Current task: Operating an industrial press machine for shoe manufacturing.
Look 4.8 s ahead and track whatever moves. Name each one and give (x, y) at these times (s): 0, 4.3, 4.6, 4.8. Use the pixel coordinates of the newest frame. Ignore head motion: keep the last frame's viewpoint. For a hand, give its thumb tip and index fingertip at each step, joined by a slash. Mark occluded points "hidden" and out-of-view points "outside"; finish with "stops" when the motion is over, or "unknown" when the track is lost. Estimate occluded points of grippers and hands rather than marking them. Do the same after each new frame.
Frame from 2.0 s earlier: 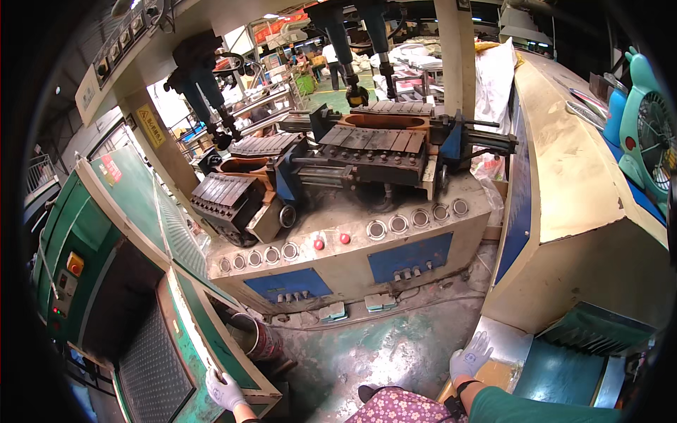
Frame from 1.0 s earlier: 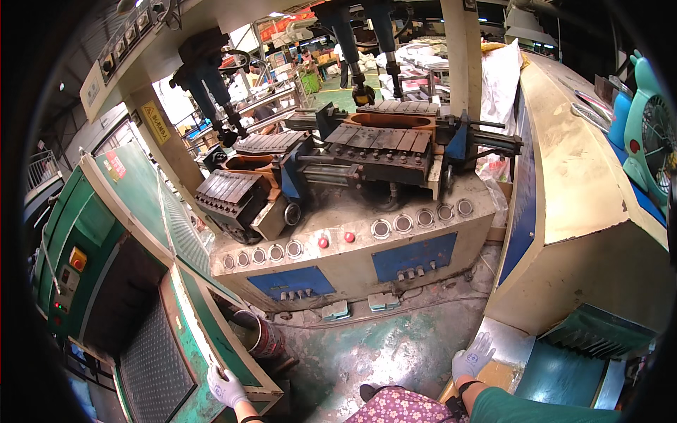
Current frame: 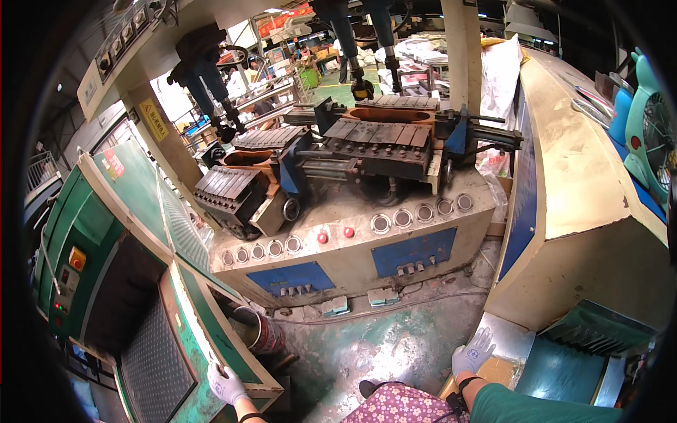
left hand: (224, 370)/(215, 366) (221, 376)/(187, 366) (225, 381)/(217, 369) (214, 377)/(203, 368)

